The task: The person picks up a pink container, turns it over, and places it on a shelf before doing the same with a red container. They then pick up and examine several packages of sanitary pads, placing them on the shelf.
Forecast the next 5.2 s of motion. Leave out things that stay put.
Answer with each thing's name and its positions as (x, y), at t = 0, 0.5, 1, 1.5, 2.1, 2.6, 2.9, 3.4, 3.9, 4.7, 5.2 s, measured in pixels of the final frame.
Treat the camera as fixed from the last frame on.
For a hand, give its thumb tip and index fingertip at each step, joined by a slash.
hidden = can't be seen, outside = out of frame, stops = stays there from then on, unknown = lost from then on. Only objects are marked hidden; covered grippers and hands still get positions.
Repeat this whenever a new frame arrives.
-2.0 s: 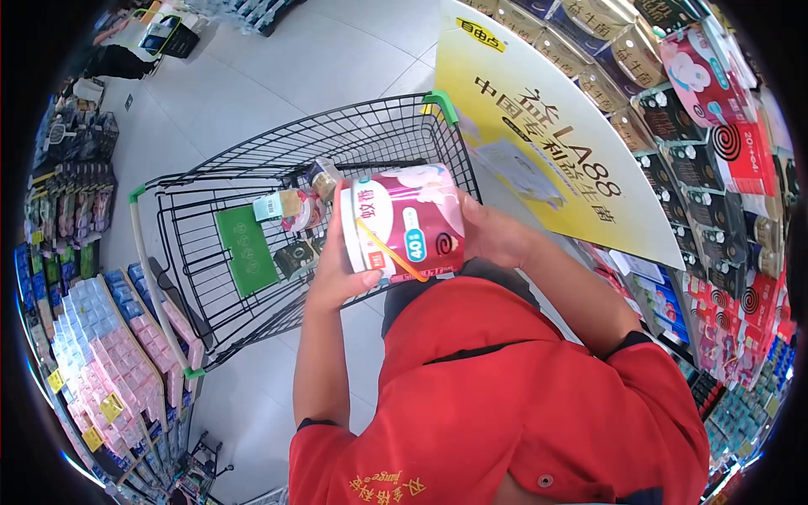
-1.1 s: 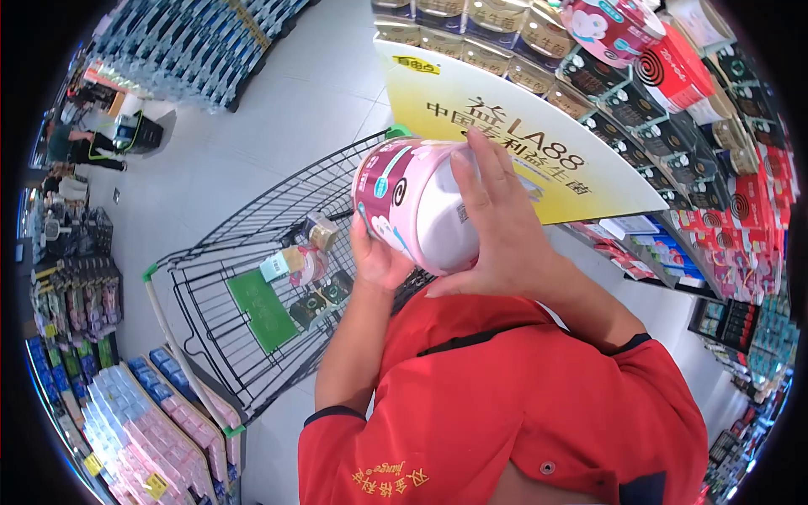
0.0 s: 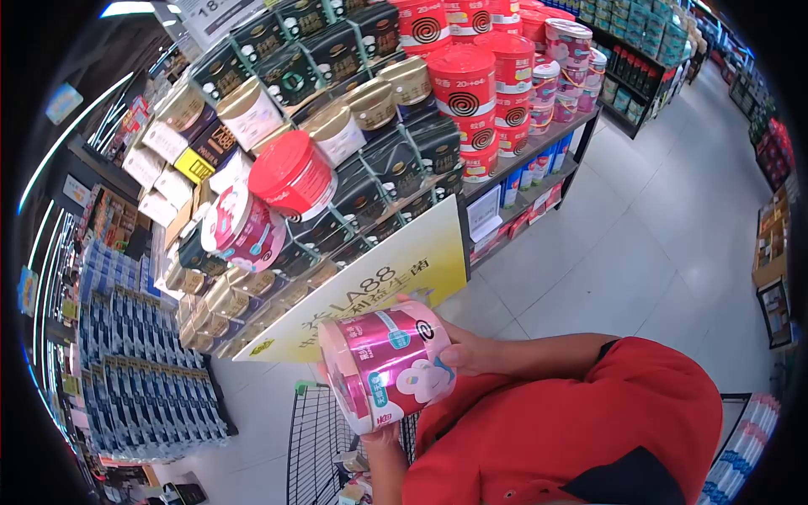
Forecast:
pink mosquito coil tub: (386, 366) (521, 255) (502, 249) (480, 230) (592, 74) (554, 42) (547, 42) (544, 47) (536, 37) stops
left hand: (343, 441)/(342, 376) (453, 303)/(453, 279) (488, 309)/(466, 262) (493, 302)/(441, 219) (462, 235)/(435, 205) (505, 198)/(473, 184) (513, 186)/(486, 172) (520, 185)/(497, 167) (511, 200)/(490, 177) (257, 230)/(200, 261) (250, 221)/(213, 236)
right hand: (444, 355)/(398, 299) (582, 271)/(530, 221) (560, 275)/(539, 224) (527, 231)/(492, 220) (626, 84)/(602, 86) (569, 29)/(563, 45) (564, 28)/(556, 41) (546, 72)/(568, 47) (541, 76)/(554, 55) (581, 128)/(578, 126) (545, 184)/(541, 182)

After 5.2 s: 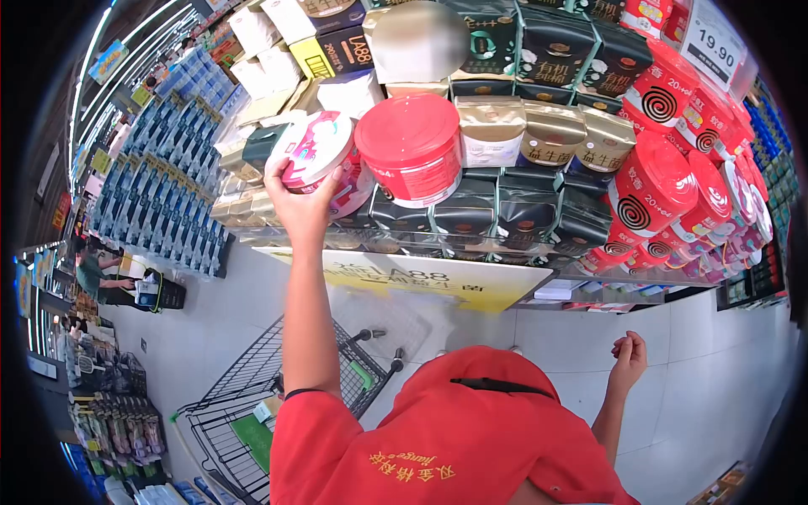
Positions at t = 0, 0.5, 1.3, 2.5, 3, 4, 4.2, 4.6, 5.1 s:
pink mosquito coil tub: (322, 162) (310, 203) (506, 312) (785, 262) (777, 244) hidden hidden hidden (775, 240)
left hand: (336, 170)/(287, 159) (290, 228)/(253, 225) (498, 362)/(483, 293) (600, 315)/(601, 286) (626, 314)/(615, 288) (537, 301)/(532, 273) (471, 270)/(437, 240) (442, 167)/(343, 143) (439, 161)/(364, 132)
right hand: (628, 338)/(626, 332) (598, 335)/(596, 328) (595, 353)/(562, 301) (789, 261)/(780, 257) (782, 243)/(771, 246) (736, 318)/(730, 311) (685, 333)/(683, 335) (610, 327)/(604, 327) (607, 338)/(604, 333)

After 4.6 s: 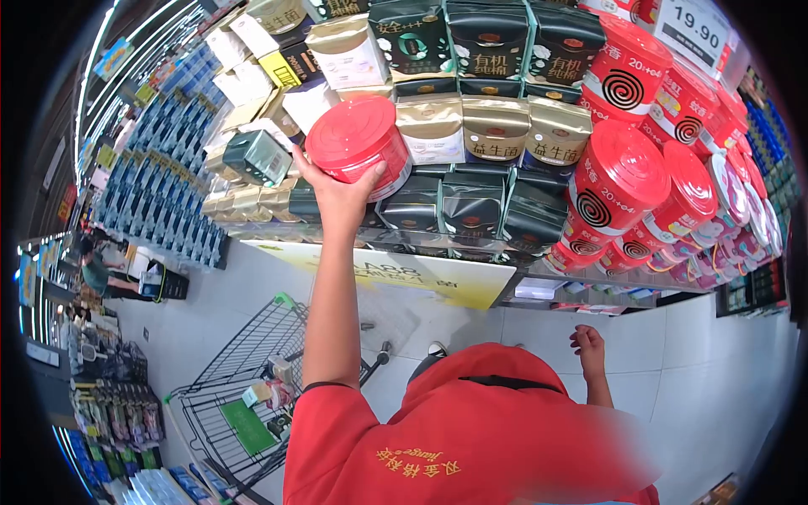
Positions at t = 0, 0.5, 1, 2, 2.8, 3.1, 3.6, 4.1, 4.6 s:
red mosquito coil tub: (359, 148) (362, 147) (389, 131) (626, 121) (624, 123) (625, 124) (618, 125) (639, 130) (641, 127)
left hand: (381, 166)/(295, 149) (382, 160)/(312, 138) (403, 176)/(300, 138) (661, 169)/(593, 68) (659, 171)/(589, 71) (660, 175)/(588, 75) (647, 173)/(580, 67) (675, 174)/(612, 69) (663, 204)/(614, 76)
right hand: (582, 330)/(577, 329) (576, 341)/(574, 335) (587, 345)/(583, 341) (594, 352)/(590, 350) (594, 349)/(590, 347) (597, 332)/(593, 328) (596, 338)/(590, 334) (677, 289)/(675, 275) (692, 183)/(710, 142)

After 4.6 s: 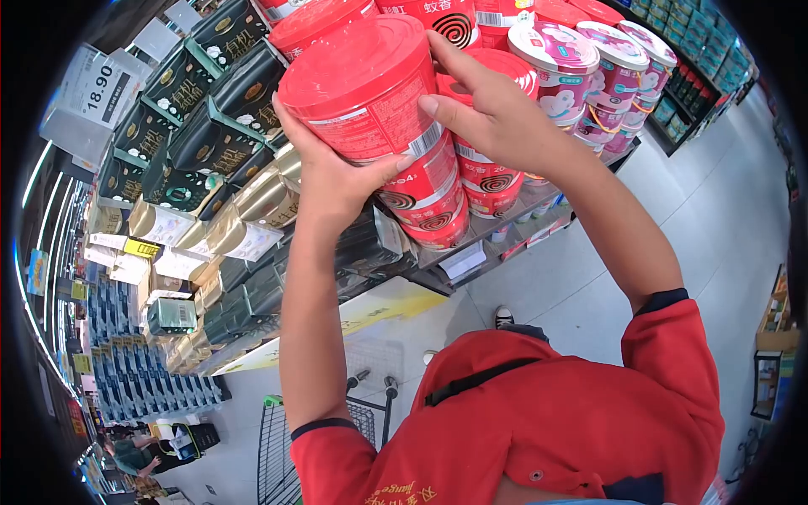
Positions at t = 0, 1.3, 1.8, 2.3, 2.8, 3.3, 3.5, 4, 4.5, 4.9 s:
red mosquito coil tub: (362, 93) (385, 88) (365, 97) (405, 83) (405, 83) (405, 83) (405, 83) (405, 83) hidden hidden
shopping cart with green trim: (288, 452) (288, 452) (288, 452) (288, 452) (288, 452) (280, 504) outside outside outside outside
left hand: (412, 157)/(282, 93) (424, 167)/(312, 118) (409, 160)/(307, 123) (338, 279)/(267, 258) (312, 426)/(299, 426) (361, 442)/(345, 452) (372, 442)/(352, 452) (387, 480)/(369, 473) outside outside
right hand: (427, 104)/(428, 35) (422, 12)/(400, 21) (396, 8)/(362, 18) (543, 81)/(500, 78) (438, 325)/(441, 326) (411, 334)/(413, 333) (399, 360)/(400, 358) (396, 406)/(386, 387) (407, 439)/(398, 428) (400, 453)/(391, 445)

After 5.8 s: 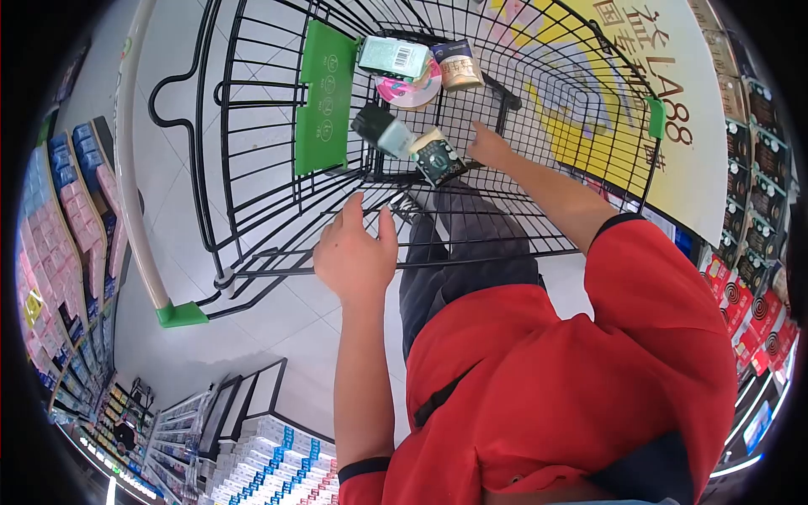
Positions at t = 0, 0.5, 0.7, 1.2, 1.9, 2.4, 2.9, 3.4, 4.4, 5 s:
dark green sanitary pad pack with zero logo: (437, 157) (423, 155) (415, 172) (356, 194) (350, 196) (372, 200) (433, 259) (487, 343) (687, 429) (704, 388)
black sanitary pad pack with gold lettering: (383, 131) (383, 131) (383, 131) (383, 131) (383, 131) (383, 146) (512, 113) (719, 323) (669, 419) (687, 413)
left hand: (379, 211)/(358, 197) (386, 212)/(355, 193) (408, 217)/(341, 178) (392, 222)/(358, 196) (406, 227)/(350, 187) (403, 222)/(349, 184) (413, 227)/(353, 192) (373, 303)/(349, 212) (681, 414)/(688, 394) (706, 366)/(705, 355)
right hand: (465, 155)/(474, 126) (429, 172)/(441, 144) (435, 185)/(427, 149) (397, 159)/(376, 155) (392, 158)/(382, 140) (391, 163)/(395, 131) (548, 124)/(520, 117) (700, 331)/(705, 292) (659, 418)/(666, 398) (678, 415)/(680, 400)

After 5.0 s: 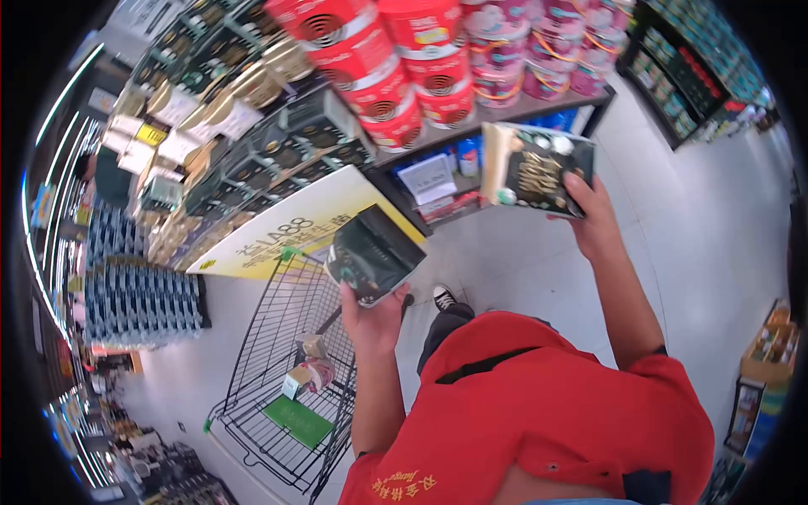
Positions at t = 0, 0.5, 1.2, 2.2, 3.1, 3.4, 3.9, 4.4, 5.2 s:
dark green sanitary pad pack with zero logo: (374, 255) (213, 189) (162, 150) (200, 139) stops
black sanitary pad pack with gold lettering: (539, 170) (434, 178) (453, 147) (474, 172) (420, 164) (319, 169) (294, 172) (308, 179) (319, 142)
left hand: (335, 284)/(355, 254) (194, 201)/(201, 192) (154, 170)/(164, 162) (205, 141)/(200, 143) (233, 141)/(210, 122) (299, 198)/(297, 148) (283, 185)/(293, 176) (289, 200)/(301, 190) (349, 180)/(293, 161)
right hand: (568, 177)/(556, 163) (458, 182)/(465, 159) (479, 146)/(481, 134) (498, 173)/(499, 166) (433, 171)/(453, 149) (352, 187)/(367, 138) (319, 160)/(340, 131) (326, 171)/(348, 141) (340, 156)/(348, 115)

